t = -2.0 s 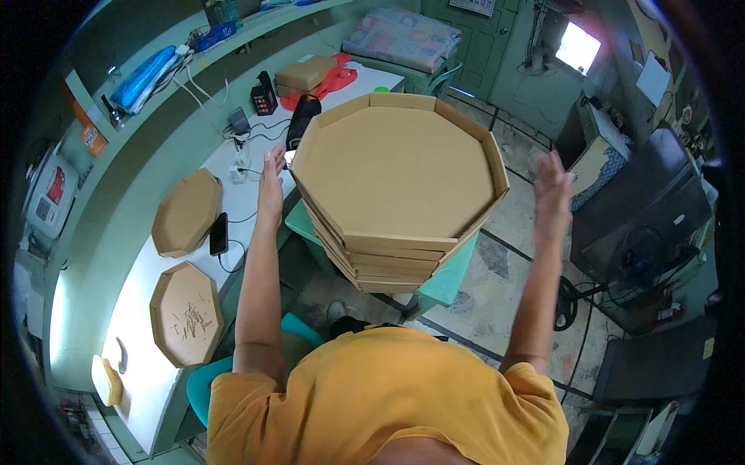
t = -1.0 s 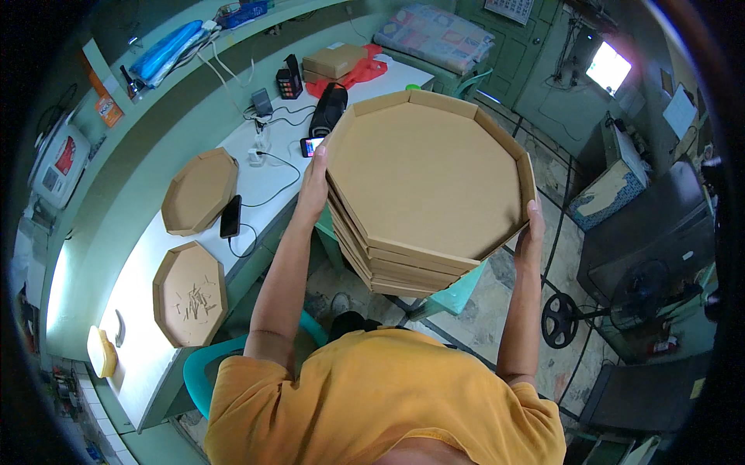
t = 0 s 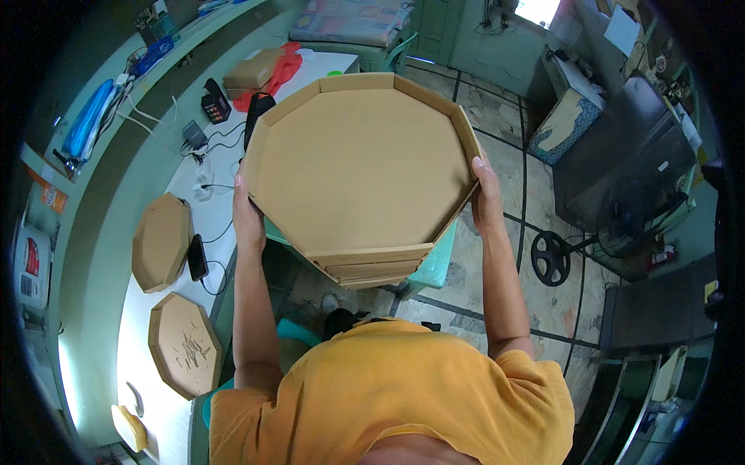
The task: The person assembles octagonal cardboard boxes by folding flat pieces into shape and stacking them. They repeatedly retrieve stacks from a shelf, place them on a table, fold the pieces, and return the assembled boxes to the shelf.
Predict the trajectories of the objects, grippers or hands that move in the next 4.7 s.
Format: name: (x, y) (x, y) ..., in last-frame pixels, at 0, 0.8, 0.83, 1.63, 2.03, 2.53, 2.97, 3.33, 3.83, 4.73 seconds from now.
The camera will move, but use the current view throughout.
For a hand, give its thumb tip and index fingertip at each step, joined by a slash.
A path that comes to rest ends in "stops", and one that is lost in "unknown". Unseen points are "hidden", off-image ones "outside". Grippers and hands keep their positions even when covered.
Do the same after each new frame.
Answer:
stack of octagonal cardboard trays: (362, 181) (354, 183) (351, 177) (360, 192) (357, 194) (361, 194) (356, 145) (319, 63) outside hidden
left hand: (235, 177)/(251, 161) (281, 238)/(293, 236) (287, 241)/(300, 240) (293, 272)/(308, 266) (286, 266)/(303, 255) (286, 258)/(302, 251) (272, 230)/(288, 221) (221, 188)/(237, 167) (102, 142)/(122, 115) unknown
right hand: (477, 158)/(467, 136) (449, 201)/(437, 205) (442, 204)/(430, 207) (428, 235)/(420, 240) (420, 238)/(411, 240) (419, 240)/(410, 240) (425, 194)/(413, 194) (415, 106)/(399, 108) outside unknown

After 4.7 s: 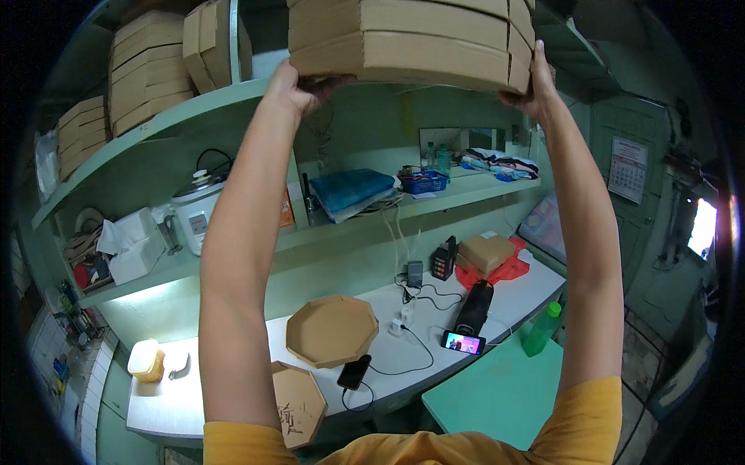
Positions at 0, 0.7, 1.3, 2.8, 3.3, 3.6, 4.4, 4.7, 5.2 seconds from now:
stack of octagonal cardboard trays: (410, 42) (393, 49) (352, 49) (330, 13) (327, 19) (329, 21) (332, 26) (332, 15) (334, 23)
left hand: (306, 48)/(325, 48) (279, 4)/(315, 19) (252, 38)/(269, 52) (297, 59)/(250, 52) (296, 60)/(264, 51) (294, 55)/(259, 52) (329, 38)/(330, 40) (334, 30)/(337, 34) (265, 57)/(271, 62)
right hand: (540, 40)/(507, 54) (516, 7)/(486, 28) (459, 15)/(426, 29) (418, 25)/(408, 39) (396, 38)/(415, 39) (394, 40)/(413, 39) (412, 36)/(412, 39) stops

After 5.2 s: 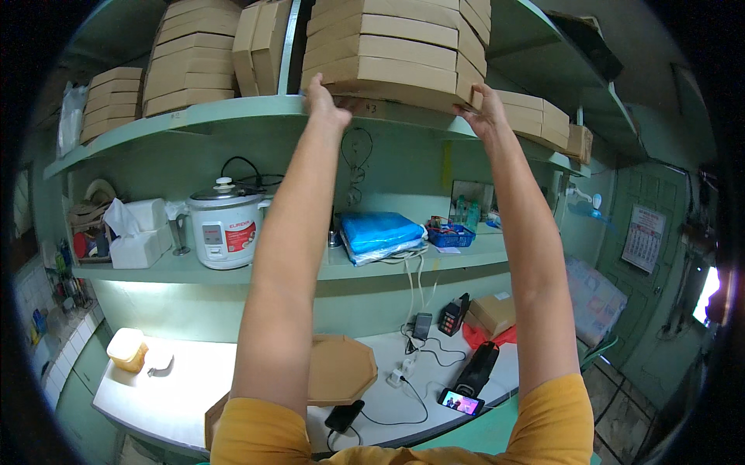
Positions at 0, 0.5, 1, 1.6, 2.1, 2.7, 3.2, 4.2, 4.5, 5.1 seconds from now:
stack of octagonal cardboard trays: (396, 53) (396, 63) (397, 58) (412, 62) (416, 66) (434, 73) (449, 83) (618, 261) (617, 371) (581, 439)
left hand: (318, 73)/(322, 81) (318, 63)/(324, 70) (322, 64)/(327, 70) (340, 59)/(336, 63) (331, 55)/(329, 59) (347, 45)/(342, 47) (345, 40)/(344, 47) (535, 243)/(520, 218) (532, 375)/(534, 362) (494, 445)/(503, 442)
right hand: (475, 83)/(471, 84) (480, 80)/(469, 86) (486, 81)/(473, 86) (502, 89)/(484, 94) (514, 85)/(497, 89) (528, 88)/(507, 93) (547, 91)/(528, 92) (687, 276)/(671, 262) (654, 408)/(653, 390) outside

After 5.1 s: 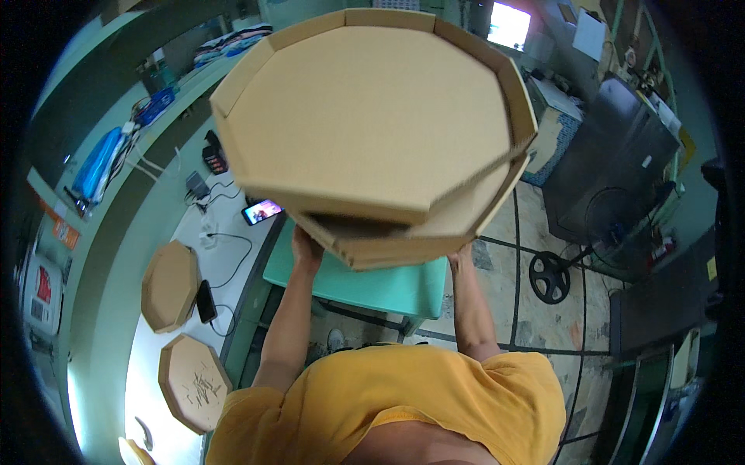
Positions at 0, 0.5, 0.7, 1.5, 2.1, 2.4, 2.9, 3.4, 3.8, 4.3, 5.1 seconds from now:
stack of octagonal cardboard trays: (382, 163) (382, 217) (380, 216) (380, 249) (376, 219) (380, 218) (381, 225) (376, 223) (374, 228) (373, 229) (386, 223)
octagonal cardboard tray: (372, 114) (376, 187) (373, 178) (356, 177) (202, 277) (162, 279) (169, 279) stops
left hand: (298, 220)/(308, 211) (308, 262)/(318, 256) (308, 264)/(317, 258) (274, 192)/(276, 186) (191, 340)/(190, 334) (147, 325)/(151, 336) (299, 178)/(302, 186) (282, 181)/(287, 180) (283, 200)/(288, 196) (277, 212)/(283, 208) (296, 226)/(312, 230)
right hand: (456, 220)/(449, 207) (442, 285)/(440, 268) (438, 284)/(437, 263) (463, 150)/(454, 140) (450, 180)/(449, 162) (449, 183)/(448, 163) (439, 167)/(452, 168) (457, 166)/(464, 167) (456, 172)/(462, 173) (452, 164)/(454, 166) (469, 215)/(455, 216)

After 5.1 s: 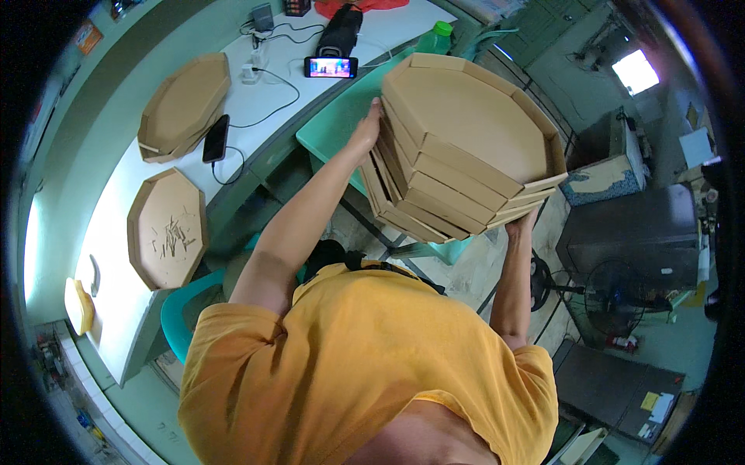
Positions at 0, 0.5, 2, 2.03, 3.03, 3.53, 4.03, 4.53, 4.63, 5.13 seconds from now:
left hand: (375, 98)/(382, 112) (384, 85)/(388, 97) (372, 119)/(376, 120) (372, 119)/(376, 120) (371, 116)/(377, 116) (367, 124)/(375, 122) (366, 125)/(373, 125) (363, 102)/(373, 106) (369, 108)/(375, 114) (367, 113)/(364, 121)
right hand: (535, 194)/(520, 185) (533, 200)/(521, 189) (525, 206)/(517, 198) (526, 205)/(518, 198) (523, 203)/(517, 194) (520, 207)/(514, 198) (521, 211)/(515, 201) (549, 200)/(542, 186) (543, 198)/(536, 187) (556, 192)/(542, 178)

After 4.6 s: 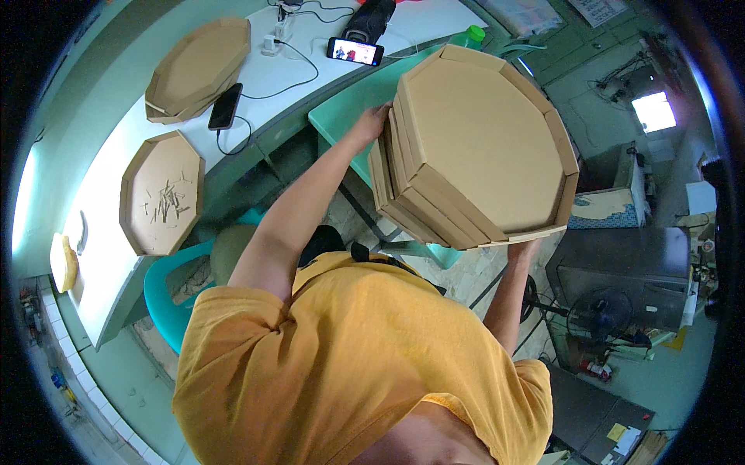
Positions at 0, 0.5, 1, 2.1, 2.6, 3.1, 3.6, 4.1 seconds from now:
left hand: (388, 100)/(393, 106) (385, 104)/(380, 112) (388, 117)/(395, 110) (385, 118)/(392, 114) (398, 110)/(404, 105) (391, 121)/(395, 114) (366, 138)/(370, 137) (370, 144)/(375, 148)

